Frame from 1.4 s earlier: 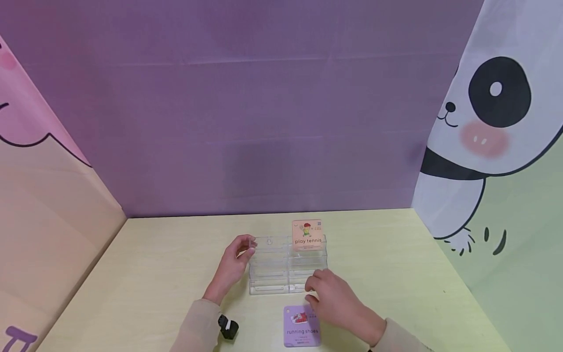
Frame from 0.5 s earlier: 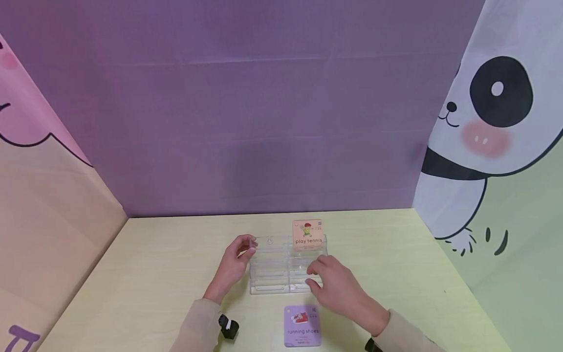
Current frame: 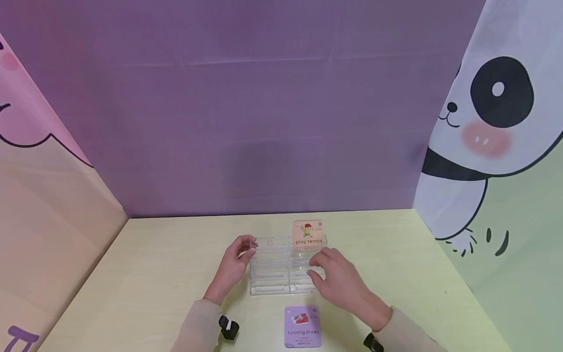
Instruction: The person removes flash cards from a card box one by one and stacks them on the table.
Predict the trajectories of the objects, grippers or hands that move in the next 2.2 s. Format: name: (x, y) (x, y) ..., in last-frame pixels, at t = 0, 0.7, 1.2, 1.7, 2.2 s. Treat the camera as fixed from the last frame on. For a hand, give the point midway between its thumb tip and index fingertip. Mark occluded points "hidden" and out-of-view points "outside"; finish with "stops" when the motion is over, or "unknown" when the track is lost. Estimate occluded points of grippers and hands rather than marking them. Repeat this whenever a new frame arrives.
right hand: (302, 268) (305, 254) (304, 246) (306, 238) (306, 232)

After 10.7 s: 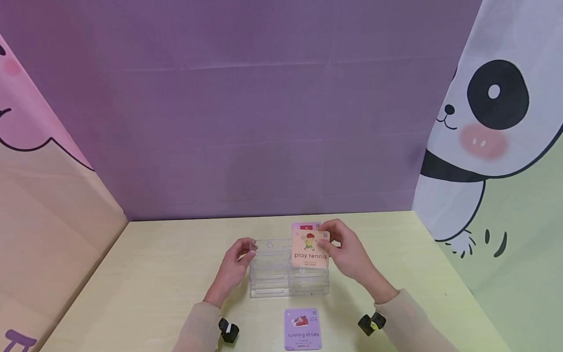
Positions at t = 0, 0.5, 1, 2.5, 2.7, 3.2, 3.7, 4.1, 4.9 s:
orange "play tennis" flash card: (311, 249) (310, 252) (310, 254) (308, 265) (308, 266) (307, 269) (307, 273) (308, 277) (307, 281)
right hand: (310, 235) (310, 237) (310, 240) (307, 249) (307, 251) (307, 253) (306, 257) (307, 260) (306, 265)

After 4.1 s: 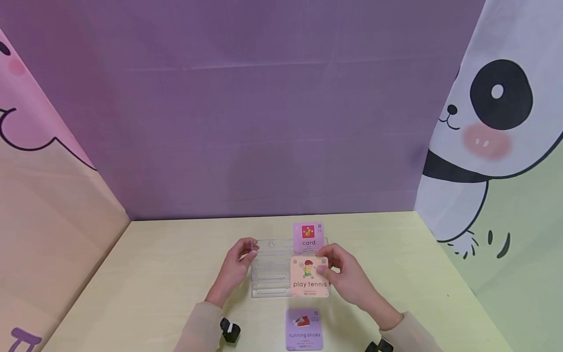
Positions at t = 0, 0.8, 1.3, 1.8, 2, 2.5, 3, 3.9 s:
orange "play tennis" flash card: (310, 277) (309, 281) (307, 287) (306, 294) (306, 296) (305, 301) (306, 305) (306, 308)
right hand: (308, 260) (307, 265) (305, 270) (304, 276) (304, 278) (303, 283) (303, 286) (303, 289)

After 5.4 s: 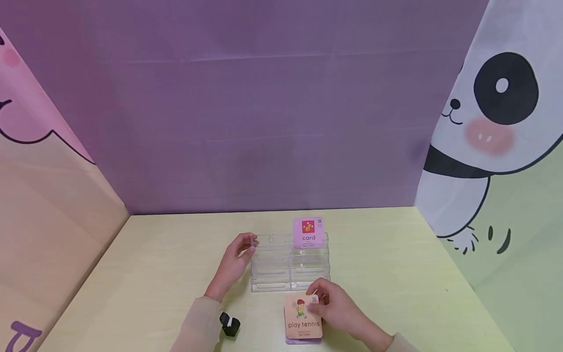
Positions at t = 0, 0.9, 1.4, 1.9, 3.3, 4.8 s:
right hand: (299, 298) (300, 304) (300, 305) (301, 305) (300, 282) (308, 236)

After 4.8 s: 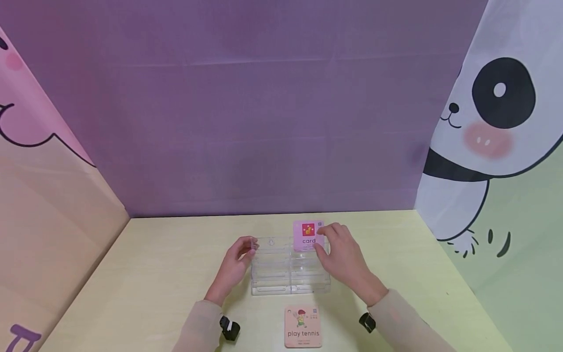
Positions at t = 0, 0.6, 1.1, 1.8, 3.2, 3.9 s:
right hand: (308, 239) (310, 230) (309, 226) stops

